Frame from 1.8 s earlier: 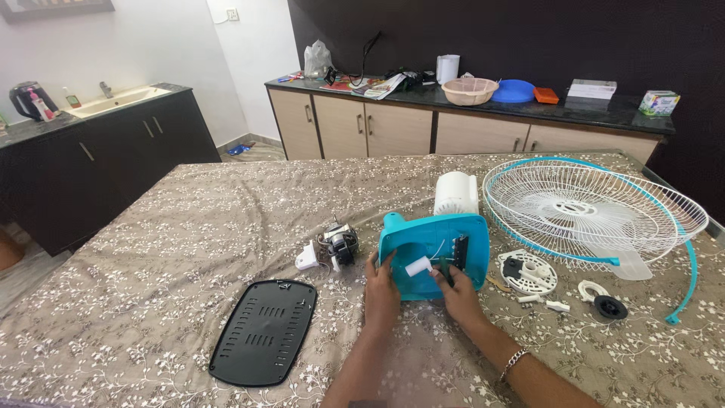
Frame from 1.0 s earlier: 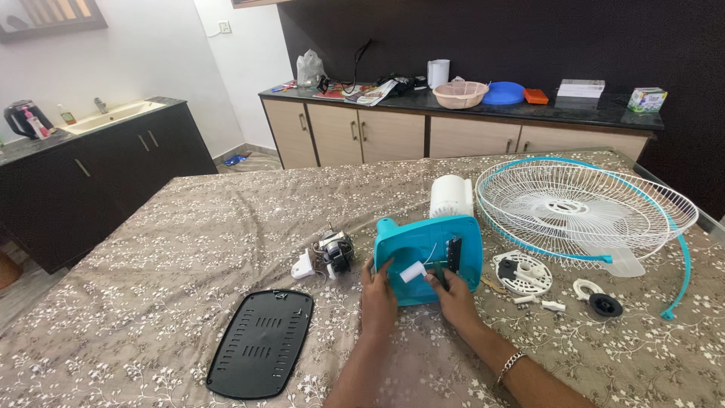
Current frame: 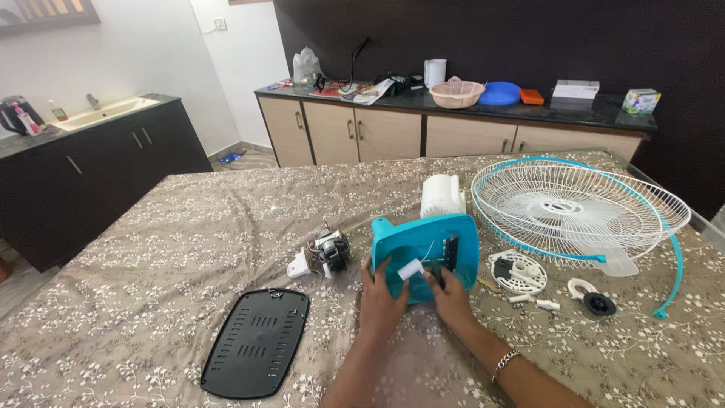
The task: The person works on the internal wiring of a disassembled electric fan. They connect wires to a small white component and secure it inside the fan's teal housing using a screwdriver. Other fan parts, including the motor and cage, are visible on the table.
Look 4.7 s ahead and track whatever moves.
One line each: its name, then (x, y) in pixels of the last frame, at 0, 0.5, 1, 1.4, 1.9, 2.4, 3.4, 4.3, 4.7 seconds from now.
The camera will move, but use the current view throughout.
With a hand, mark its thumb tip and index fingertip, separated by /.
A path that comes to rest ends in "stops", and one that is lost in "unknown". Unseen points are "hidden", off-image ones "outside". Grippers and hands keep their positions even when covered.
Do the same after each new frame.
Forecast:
left hand: (406, 284)/(388, 259) (413, 284)/(401, 266) (414, 287)/(402, 268) (412, 286)/(397, 266) (415, 286)/(406, 271) (418, 287)/(407, 272) (411, 287)/(393, 266) (415, 287)/(425, 270) (418, 280)/(424, 274)
right hand: (427, 275)/(423, 272) (427, 277)/(423, 276) (430, 276)/(425, 274) (431, 275)/(426, 273) (432, 274)/(427, 280) (434, 275)/(426, 279) (429, 277)/(433, 275) (431, 277)/(429, 270) (442, 272)/(433, 269)

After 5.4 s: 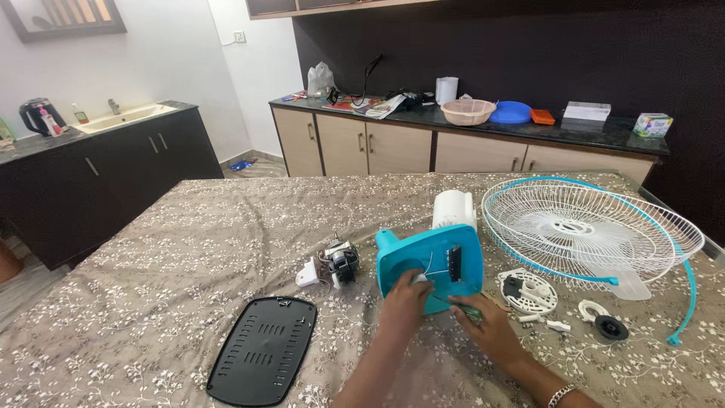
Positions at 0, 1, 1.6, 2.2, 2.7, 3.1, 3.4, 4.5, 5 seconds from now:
green-handled screwdriver: (466, 309) (449, 306) (451, 307) (450, 305) (443, 299) (439, 296) (441, 296) (435, 294) (428, 297)
left hand: (431, 292)/(431, 284) (424, 291)/(428, 285) (427, 289)/(427, 283) (428, 289)/(427, 282) (427, 288)/(426, 283) (427, 289)/(425, 284) (427, 287)/(427, 282) (425, 288)/(426, 283) (420, 293)/(414, 281)
right hand: (454, 313)/(452, 301) (441, 309)/(447, 298) (444, 310)/(447, 299) (444, 309)/(447, 298) (441, 316)/(441, 303) (438, 309)/(447, 300) (439, 307)/(438, 293) (444, 319)/(437, 310) (444, 320)/(431, 304)

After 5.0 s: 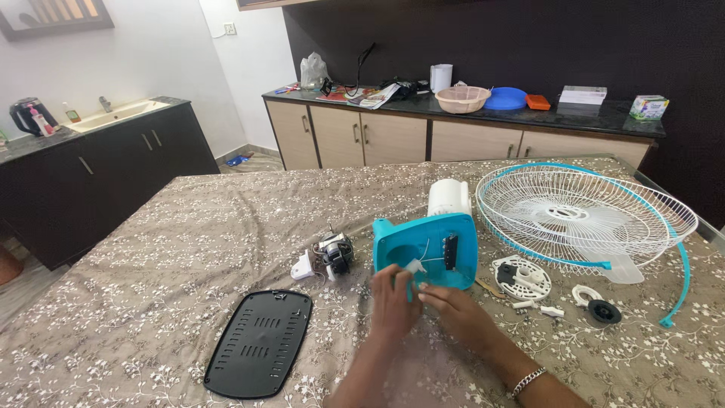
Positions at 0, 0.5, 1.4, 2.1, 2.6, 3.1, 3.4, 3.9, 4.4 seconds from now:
green-handled screwdriver: (421, 288) (427, 284) (427, 290) (428, 294) (428, 292) (427, 291) (437, 291) (471, 278) (463, 288)
left hand: (413, 284)/(406, 272) (384, 261)/(366, 255) (376, 265)/(373, 258) (378, 266)/(374, 259) (379, 266)/(375, 259) (377, 265)/(374, 260) (377, 265)/(374, 260) (367, 268)/(364, 258) (419, 258)/(414, 242)
right hand: (438, 310)/(424, 295) (437, 308)/(425, 291) (432, 317)/(420, 302) (426, 327)/(412, 314) (433, 325)/(412, 313) (431, 318)/(421, 311) (436, 310)/(428, 301) (462, 276)/(466, 272) (449, 287)/(462, 262)

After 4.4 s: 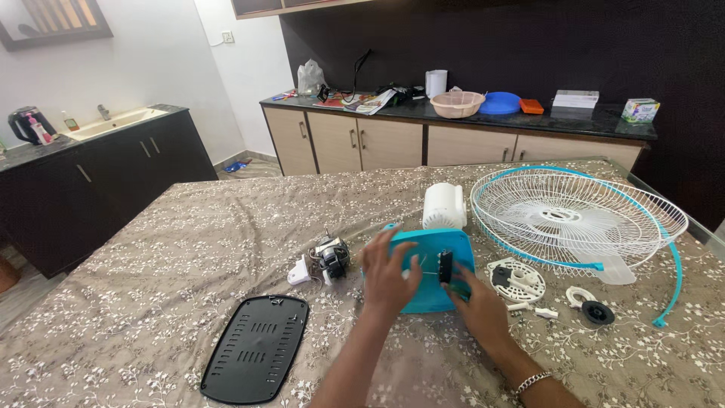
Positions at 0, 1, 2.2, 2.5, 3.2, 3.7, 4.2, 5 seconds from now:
left hand: (415, 261)/(409, 245) (449, 263)/(448, 251) (445, 264)/(448, 252) (439, 271)/(448, 252) stops
right hand: (445, 289)/(457, 264) (441, 293)/(456, 275) (447, 299)/(456, 289) (450, 297)/(458, 290) (449, 302)/(457, 291) (449, 303)/(456, 294) (448, 301)/(453, 294) (445, 298)/(459, 295)

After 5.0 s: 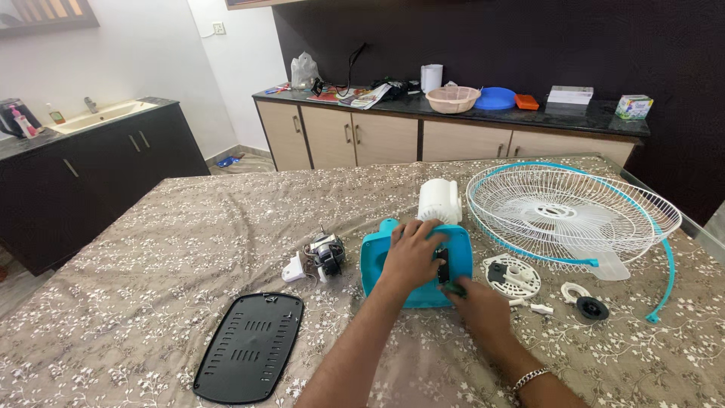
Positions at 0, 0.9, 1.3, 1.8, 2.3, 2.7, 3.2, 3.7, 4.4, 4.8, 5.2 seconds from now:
green-handled screwdriver: (454, 288) (458, 289) (457, 291) (457, 292) (461, 289) (453, 296) (454, 291) (465, 279) (466, 252) stops
left hand: (440, 266)/(445, 244) (441, 249)/(440, 233) (314, 257)/(305, 261) (300, 311)/(287, 313) (298, 292)/(297, 300) (401, 271)/(398, 262) (434, 280)/(420, 265) (441, 262)/(446, 240) (442, 254)/(445, 246) stops
right hand: (442, 294)/(456, 290) (442, 293)/(461, 273) (442, 299)/(459, 279) (440, 299)/(458, 282) (451, 290)/(458, 270) (437, 297)/(436, 277) (442, 292)/(441, 280) (450, 279)/(450, 275) (453, 250)/(450, 246) (450, 250)/(451, 252) (447, 248)/(451, 252)

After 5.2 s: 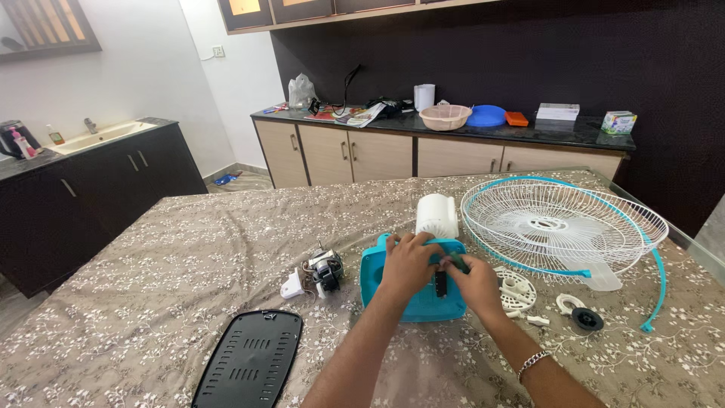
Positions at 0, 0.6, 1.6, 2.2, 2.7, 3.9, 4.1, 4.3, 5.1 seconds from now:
green-handled screwdriver: (459, 264) (458, 270) (446, 273) (446, 271) (448, 275) (444, 275) (445, 276) (446, 275) (472, 272)
right hand: (444, 263)/(448, 267) (447, 269)/(453, 260) (450, 281)/(447, 256) (449, 280)/(446, 261) (449, 281)/(448, 258) (445, 279)/(445, 259) (450, 284)/(446, 262) (450, 281)/(446, 263) (454, 270)/(458, 269)

